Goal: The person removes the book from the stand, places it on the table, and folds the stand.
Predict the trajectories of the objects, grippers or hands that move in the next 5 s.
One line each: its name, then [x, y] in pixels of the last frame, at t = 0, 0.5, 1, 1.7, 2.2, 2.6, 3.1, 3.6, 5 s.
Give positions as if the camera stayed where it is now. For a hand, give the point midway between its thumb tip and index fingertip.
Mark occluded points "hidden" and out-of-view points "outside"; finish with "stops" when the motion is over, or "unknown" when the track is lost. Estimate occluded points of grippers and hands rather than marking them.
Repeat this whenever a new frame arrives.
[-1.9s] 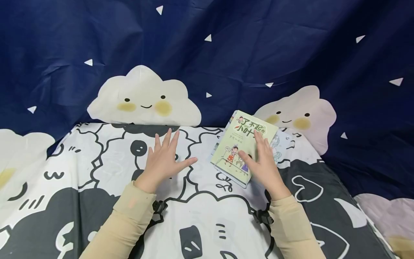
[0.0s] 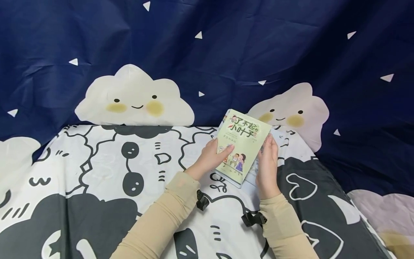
light green children's book: [239, 145] [239, 145] [238, 143] [239, 140] [242, 135] [244, 128] [241, 128] [248, 129] [218, 145]
left hand: [235, 143] [233, 143] [227, 139] [227, 135] [226, 130] [224, 125] [219, 125] [221, 128] [198, 140]
right hand: [274, 135] [266, 139] [264, 138] [267, 137] [268, 134] [270, 134] [269, 134] [278, 133] [244, 142]

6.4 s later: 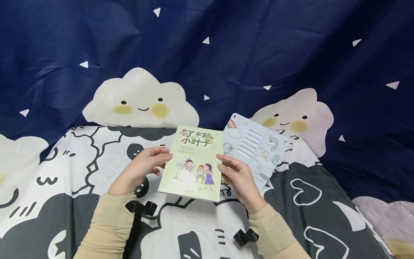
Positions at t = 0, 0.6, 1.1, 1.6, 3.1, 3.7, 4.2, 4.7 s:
light green children's book: [193, 162] [180, 158] [169, 162] [163, 163] [145, 164] stops
left hand: [177, 155] [165, 154] [154, 158] [151, 159] [130, 160] [130, 158] [135, 145] [148, 139]
right hand: [222, 160] [207, 158] [194, 161] [189, 161] [169, 167] [168, 168] [173, 160] [189, 157]

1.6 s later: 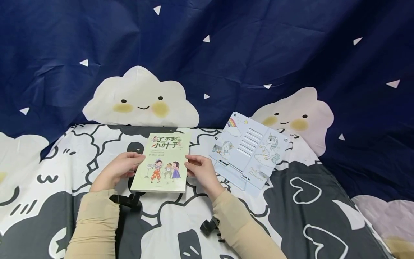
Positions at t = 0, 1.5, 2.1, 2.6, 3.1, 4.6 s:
light green children's book: [163, 161] [145, 163] stops
left hand: [151, 157] [130, 158] [130, 156] [135, 143] [148, 137] [172, 142]
right hand: [189, 160] [169, 166] [168, 166] [173, 159] [189, 156] [246, 140]

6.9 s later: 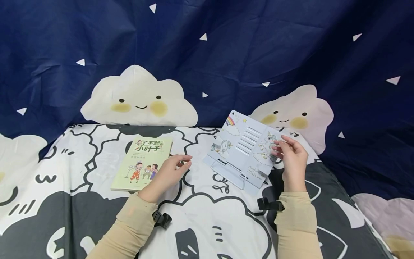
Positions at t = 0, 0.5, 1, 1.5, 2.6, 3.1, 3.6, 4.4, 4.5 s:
left hand: [196, 160] [202, 165] [208, 161] [213, 153] [227, 167] [228, 166] [224, 161] [227, 164] [229, 166]
right hand: [284, 138] [293, 142] [292, 146] [289, 147] [280, 149] [279, 152] [278, 155] [270, 155] [269, 155]

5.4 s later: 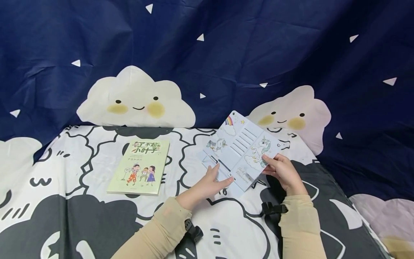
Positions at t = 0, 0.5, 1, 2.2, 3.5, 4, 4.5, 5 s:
right hand: [266, 156] [267, 157] [267, 157] [260, 160] [256, 161] [256, 163] [256, 168] [255, 168]

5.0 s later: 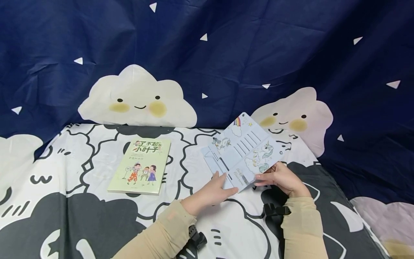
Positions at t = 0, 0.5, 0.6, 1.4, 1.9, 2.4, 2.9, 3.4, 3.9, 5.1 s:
light blue unicorn book stand: [241, 152] [242, 152] [242, 152] [241, 152] [241, 152] [241, 152] [242, 152] [242, 152] [239, 151] [233, 148]
right hand: [257, 169] [257, 169] [257, 170] [256, 172] [256, 172] [257, 171] [257, 172] [257, 169] [253, 169] [244, 163]

